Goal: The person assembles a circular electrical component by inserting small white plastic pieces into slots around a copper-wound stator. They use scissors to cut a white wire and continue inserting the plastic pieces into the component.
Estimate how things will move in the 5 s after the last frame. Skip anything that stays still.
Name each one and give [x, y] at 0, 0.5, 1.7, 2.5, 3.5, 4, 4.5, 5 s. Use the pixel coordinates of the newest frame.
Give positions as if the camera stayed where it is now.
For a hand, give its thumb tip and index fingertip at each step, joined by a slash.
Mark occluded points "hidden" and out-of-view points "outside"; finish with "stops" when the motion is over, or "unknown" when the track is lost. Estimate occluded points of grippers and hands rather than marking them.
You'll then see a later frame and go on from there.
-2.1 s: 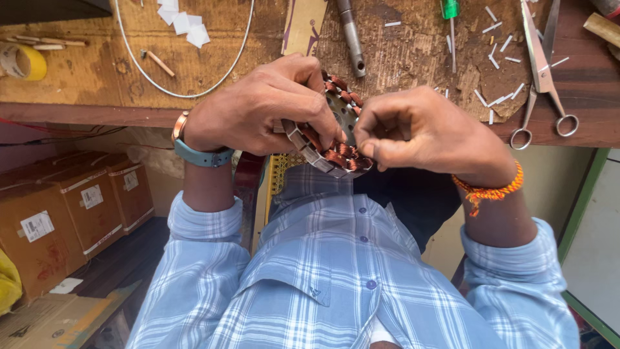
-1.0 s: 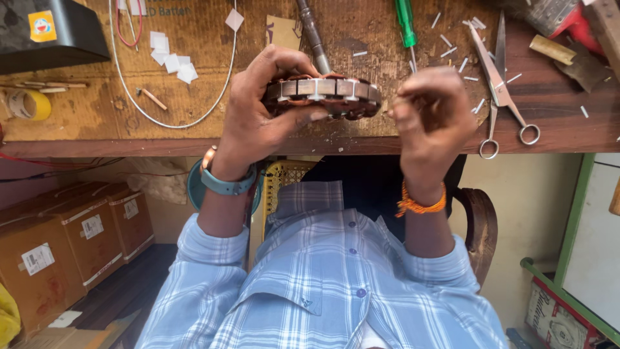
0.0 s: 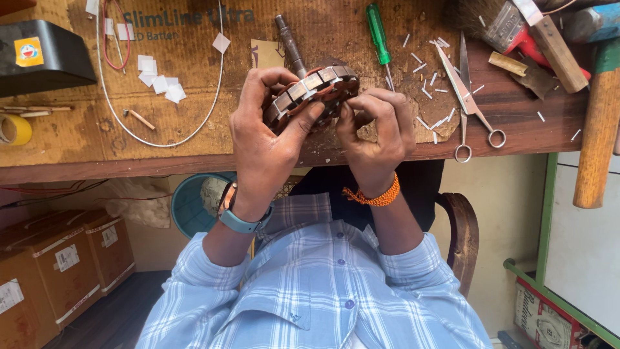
copper-wound circular stator: [312, 99] [309, 98] [314, 103] [316, 122] [327, 148] [328, 153] [323, 149] [319, 148]
left hand: [320, 103]/[294, 82] [312, 101]/[285, 82] [318, 114]/[291, 91] [327, 136]/[300, 112] [331, 176]/[315, 157] [328, 186]/[319, 166] [324, 181]/[310, 158] [320, 176]/[306, 155]
right hand: [342, 102]/[355, 100] [344, 89]/[353, 80] [476, 210]/[480, 179] [350, 132]/[357, 127] [382, 154]/[383, 138] [369, 149]/[359, 134] [368, 107]/[363, 105] [339, 104]/[333, 106]

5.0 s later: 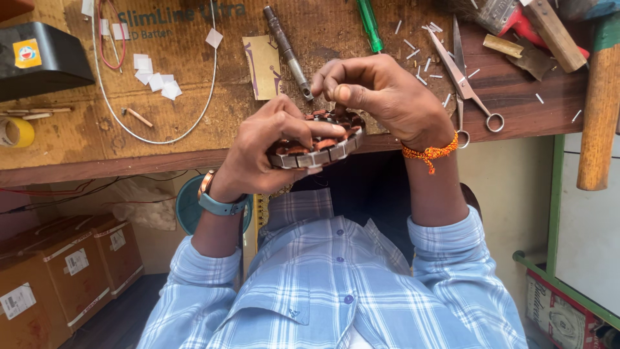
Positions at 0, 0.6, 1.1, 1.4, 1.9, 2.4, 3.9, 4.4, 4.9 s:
copper-wound circular stator: [317, 141] [307, 116] [310, 106] [313, 111] [316, 119] [326, 130] [325, 132] [309, 121] [309, 125]
steel scissors: [463, 87] [463, 87] [463, 87] [463, 87] [463, 87] [463, 87] [463, 87] [514, 88] [502, 81]
left hand: [318, 168]/[303, 147] [309, 132]/[286, 105] [316, 124]/[292, 98] [320, 126]/[295, 104] [326, 134]/[302, 112] [340, 148]/[318, 128] [330, 163]/[310, 138] [309, 145]/[286, 119] [308, 147]/[285, 125]
right hand: [335, 95]/[329, 98] [367, 117]/[367, 99] [382, 193]/[385, 188] [422, 211]/[424, 208] [346, 137]/[356, 118] [355, 132]/[359, 132] [382, 86]/[373, 92] [550, 20]/[543, 10] [361, 76]/[340, 55]

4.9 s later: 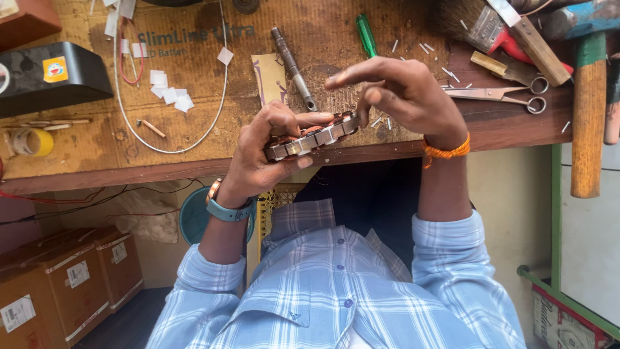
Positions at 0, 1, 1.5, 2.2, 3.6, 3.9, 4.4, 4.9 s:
copper-wound circular stator: [312, 137] [314, 121] [312, 115] [308, 112] [328, 94] [334, 113] stops
thin copper wire strand: hidden hidden hidden hidden [361, 165] [369, 191] [393, 198] [378, 207]
left hand: [311, 157]/[289, 136] [317, 140]/[295, 116] [313, 130]/[292, 108] [313, 120]/[289, 103] [347, 54]/[351, 38] [368, 67]/[381, 60] [388, 238]/[389, 201] [365, 209]/[365, 192]
right hand: [361, 91]/[342, 71] [348, 141]/[364, 99] [349, 127]/[362, 123] [337, 96]/[345, 90] [363, 224]/[362, 226] [378, 243]/[369, 239] [433, 202]/[418, 199] [431, 203]/[418, 197]

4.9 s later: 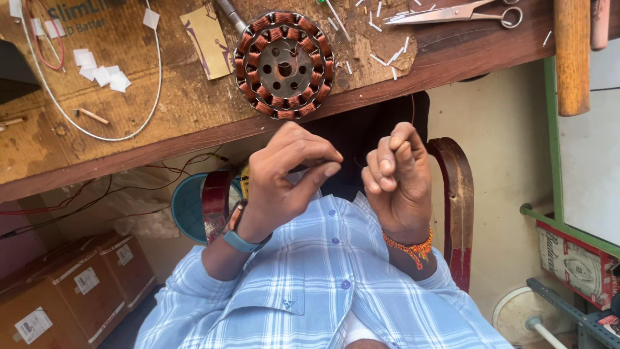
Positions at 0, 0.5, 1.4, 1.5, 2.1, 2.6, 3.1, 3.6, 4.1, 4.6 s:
copper-wound circular stator: [284, 67] [284, 67] [284, 67] [284, 67] [284, 67] [284, 67] [307, 61] [313, 55] stops
thin copper wire strand: [356, 164] [356, 164] [388, 108] [382, 98] [376, 57] hidden hidden hidden [433, 104] [449, 111]
left hand: [342, 167]/[337, 149] [342, 159]/[340, 156] [358, 90]/[345, 83] [358, 80]/[346, 73] [353, 54]/[339, 50] [293, 98]/[267, 51] [287, 65]/[291, 14] [275, 42]/[276, 19] [232, 29]/[244, 12] unknown
right hand: [411, 150]/[398, 147] [430, 137]/[413, 126] [397, 111]/[410, 108] [393, 104]/[408, 96] [397, 51]/[403, 60] [500, 80]/[479, 86] [558, 112]/[528, 119] [567, 127]/[540, 131] [570, 130]/[551, 129] [550, 115]/[536, 121]

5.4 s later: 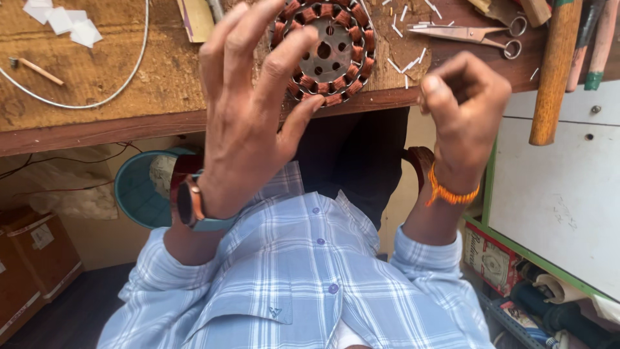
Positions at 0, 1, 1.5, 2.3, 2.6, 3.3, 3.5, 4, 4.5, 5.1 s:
thin copper wire strand: hidden hidden hidden hidden hidden hidden hidden [358, 79] [365, 76] [390, 111]
left hand: [326, 103]/[316, 44] [349, 108]/[342, 87] [364, 91]/[367, 51] [361, 94]/[370, 52] [366, 88]/[377, 52] [359, 85]/[361, 72] [355, 84]/[357, 73] [355, 84]/[356, 72] [356, 85]/[359, 66] [359, 82]/[360, 67]
right hand: [429, 79]/[429, 95] [442, 77]/[437, 95] [417, 54]/[417, 70] [416, 61]/[412, 81] [417, 66]/[412, 82] [387, 69]/[386, 74] [380, 65]/[379, 67] [362, 81]/[363, 69] [368, 84]/[367, 80] [396, 82]/[394, 73]

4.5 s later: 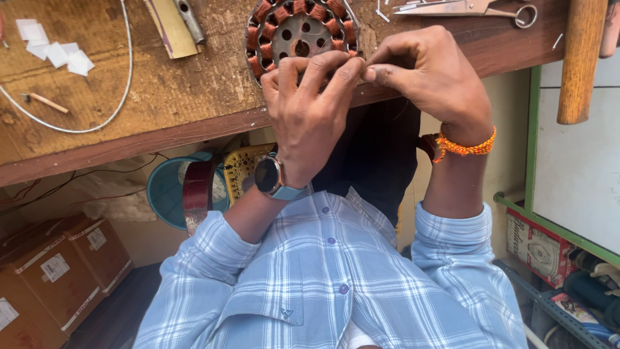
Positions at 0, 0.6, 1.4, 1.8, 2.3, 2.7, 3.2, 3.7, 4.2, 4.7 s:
thin copper wire strand: [365, 66] [393, 101] hidden hidden hidden hidden hidden hidden hidden hidden
left hand: [355, 76]/[355, 57] [358, 72]/[357, 57] [355, 72]/[362, 53] [350, 75]/[359, 54] [346, 77]/[353, 54] [350, 79]/[353, 60] [362, 75]/[358, 62] [365, 77]/[364, 63] [367, 74]/[367, 60] [370, 72]/[370, 61]
right hand: [370, 73]/[369, 69] [397, 69]/[396, 59] [403, 123]/[399, 84] [395, 137]/[376, 101] [421, 74]/[434, 36] [414, 82]/[422, 37] [422, 114]/[430, 101] [437, 125]/[440, 116] [408, 153]/[400, 138] [400, 148]/[383, 113]

